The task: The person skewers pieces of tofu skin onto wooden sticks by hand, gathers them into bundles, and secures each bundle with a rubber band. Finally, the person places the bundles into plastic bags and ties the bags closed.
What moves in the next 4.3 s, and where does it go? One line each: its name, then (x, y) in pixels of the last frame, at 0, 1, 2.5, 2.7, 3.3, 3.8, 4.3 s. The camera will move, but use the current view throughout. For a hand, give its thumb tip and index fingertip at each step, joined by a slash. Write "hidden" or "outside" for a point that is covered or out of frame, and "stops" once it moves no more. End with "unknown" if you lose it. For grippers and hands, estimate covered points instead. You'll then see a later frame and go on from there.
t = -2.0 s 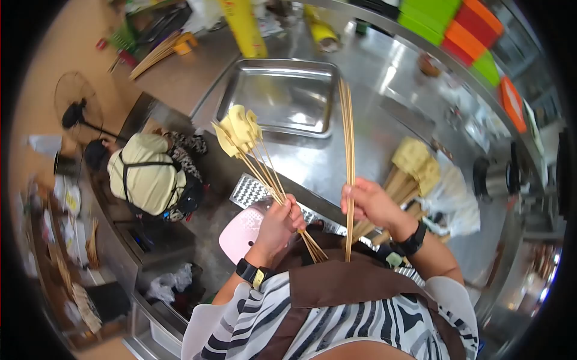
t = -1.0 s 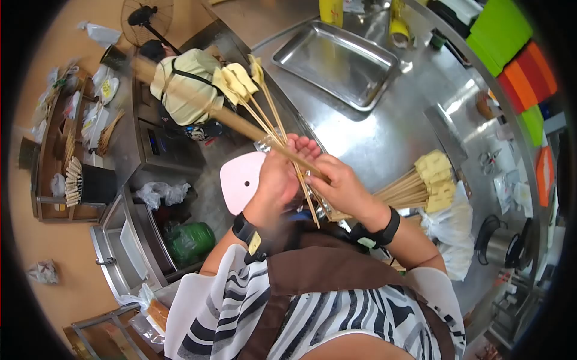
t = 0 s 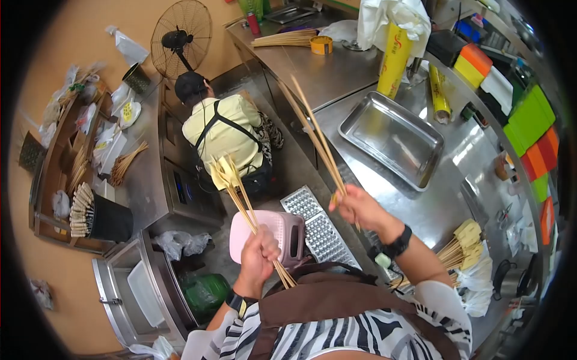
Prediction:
bunch of bare wooden skewers: (320, 144) (297, 57) (303, 61) stops
small bunch of tofu skin skewers: (248, 214) (175, 138) (317, 130) (368, 141) (450, 198) (456, 285) (469, 292)
left hand: (259, 229)/(263, 230) (191, 145)/(194, 147) (311, 172)/(325, 180) (359, 192)/(365, 199) (421, 239)/(413, 254) (424, 286)/(420, 294) (414, 282)/(417, 263)
right hand: (338, 195)/(337, 199) (305, 75)/(306, 76) (312, 140)/(303, 138) (360, 157)/(359, 151) (434, 214)/(429, 217) (443, 286)/(440, 287) (471, 288)/(466, 289)

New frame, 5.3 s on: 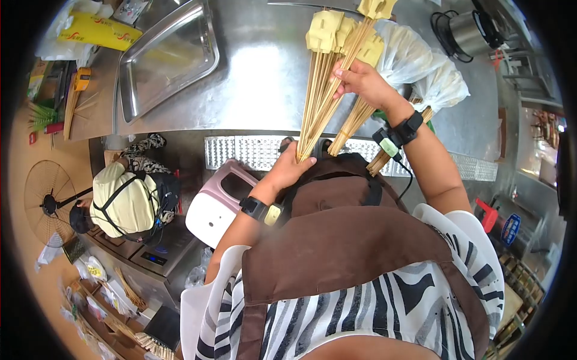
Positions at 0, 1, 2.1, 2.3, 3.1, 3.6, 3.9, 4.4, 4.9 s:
large bundle of tofu skin skewers: (321, 76) (324, 78) (323, 77) (325, 75) (333, 77) stops
left hand: (313, 160)/(305, 148) (315, 162)/(311, 140) (308, 158)/(301, 147) (309, 158)/(301, 148) (311, 161)/(306, 150) (313, 158)/(313, 135) (302, 143)/(303, 124) (303, 137)/(305, 118) (305, 140)/(311, 122)
right hand: (336, 71)/(332, 75) (330, 82)/(330, 86) (321, 91)/(325, 93) (321, 92)/(325, 95) (321, 100)/(325, 106) (309, 118)/(314, 118) (319, 99)/(320, 103) (315, 107)/(316, 108) (312, 109)/(321, 117)

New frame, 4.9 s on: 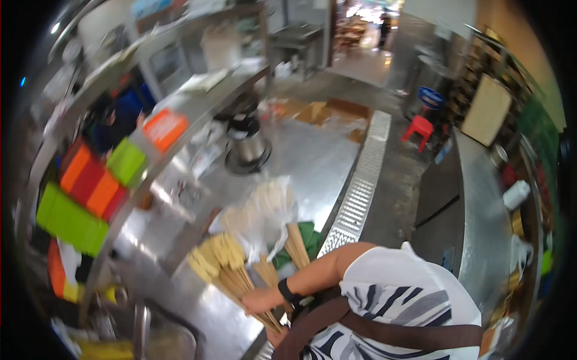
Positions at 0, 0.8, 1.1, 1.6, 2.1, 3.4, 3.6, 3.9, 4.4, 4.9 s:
large bundle of tofu skin skewers: (236, 283) (209, 307) (167, 312) (176, 335) (197, 332) (200, 315) (202, 320) (217, 301) (219, 277) (203, 294)
left hand: (276, 317)/(264, 309) (219, 349)/(231, 344) (172, 355)/(118, 334) (162, 321)/(149, 323) (176, 310)/(157, 306) (206, 310)/(193, 306) (213, 307)/(202, 302) (249, 304)/(248, 300) (225, 299)/(200, 294) (229, 304)/(217, 292)
right hand: (248, 313)/(257, 309) (219, 323)/(214, 324) (161, 330)/(147, 315) (157, 328)/(122, 295) outside/(149, 350) (187, 350)/(147, 310) (248, 333)/(191, 299) (264, 311)/(255, 302) (263, 300)/(259, 288) (248, 318)/(232, 300)

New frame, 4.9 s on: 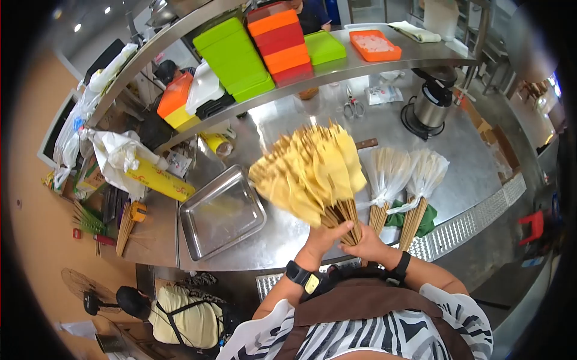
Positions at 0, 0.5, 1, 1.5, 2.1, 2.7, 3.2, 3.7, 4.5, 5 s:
large bundle of tofu skin skewers: (329, 198) (344, 227) (331, 200) (342, 201) (334, 199) stops
white plastic bag with yellow label: hidden hidden hidden hidden (119, 156) (119, 156) (109, 160) (196, 210) (252, 203) (253, 203)
white plastic bag with yellow label: hidden hidden hidden hidden hidden hidden (126, 162) (188, 218) stops
left hand: (349, 222)/(345, 205) (339, 243)/(333, 226) (345, 209)/(336, 200) (350, 217)/(327, 200) (252, 221)/(253, 215) (129, 185)/(123, 182) (94, 169)/(97, 163) (175, 191)/(180, 192) (247, 217)/(247, 198) (204, 200)/(215, 193)
right hand: (341, 245)/(343, 221) (342, 250)/(336, 237) (332, 243)/(334, 240) (329, 229)/(335, 220) (463, 303)/(449, 305) (193, 290)/(191, 285) (197, 254)/(201, 246) (192, 202)/(196, 184) (265, 196)/(262, 199) (304, 188)/(304, 191)

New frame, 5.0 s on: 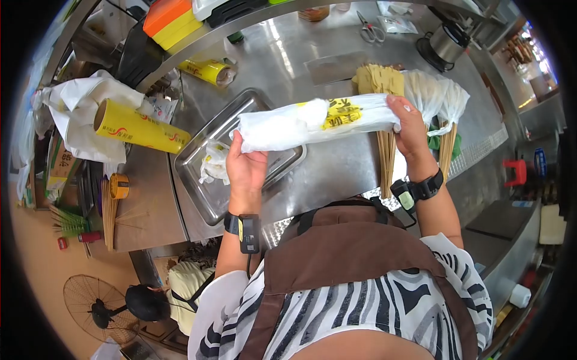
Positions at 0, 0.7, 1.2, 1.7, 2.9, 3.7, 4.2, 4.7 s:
white plastic bag with yellow label: (320, 121) (328, 153) (338, 149) (360, 142) (354, 127) (354, 127) (356, 94) (359, 80)
white plastic bag with yellow label: (215, 163) (203, 151) (254, 205) (326, 215) (325, 172) (341, 149) (343, 192) (344, 213)
left hand: (235, 131)/(248, 119) (200, 163)/(195, 158) (253, 193)/(259, 182) (327, 208)/(332, 205) (308, 151)/(327, 144) (271, 153)/(279, 138) (327, 192)/(336, 177) (336, 233)/(342, 230)
right hand: (388, 99)/(384, 104) (382, 119)/(377, 122) (389, 116)/(383, 117) (415, 118)/(406, 118) (354, 164)/(352, 127) (395, 113)/(380, 107) (351, 114)/(360, 92) (362, 106)/(363, 101)

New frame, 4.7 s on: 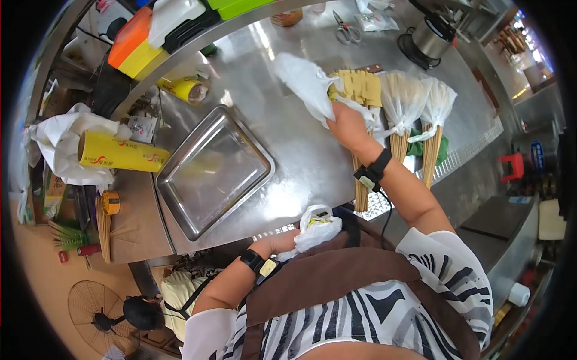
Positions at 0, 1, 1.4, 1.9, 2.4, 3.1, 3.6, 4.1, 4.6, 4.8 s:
white plastic bag with yellow label: (320, 93) (320, 145) (301, 151) (303, 148) (298, 128) (313, 39) (313, 39) (313, 39) (381, 4) outside
white plastic bag with yellow label: (316, 230) (304, 235) (319, 235) (310, 231) (327, 228) (327, 228) hidden hidden hidden hidden
left hand: (309, 249)/(316, 246) (290, 242)/(300, 235) (298, 253)/(304, 236) (288, 248)/(290, 233) (304, 157)/(271, 138) (312, 131)/(292, 102) (368, 31)/(368, 7) (392, 23)/(400, 13) (396, 2)/outside (392, 8)/outside
right hand: (330, 118)/(331, 112) (350, 167)/(343, 153) (339, 163)/(332, 139) (324, 161)/(322, 131) (310, 155)/(310, 128) (364, 164)/(381, 137) (376, 165)/(390, 141) (375, 169)/(378, 147) (373, 162)/(370, 147) (372, 158)/(371, 144)

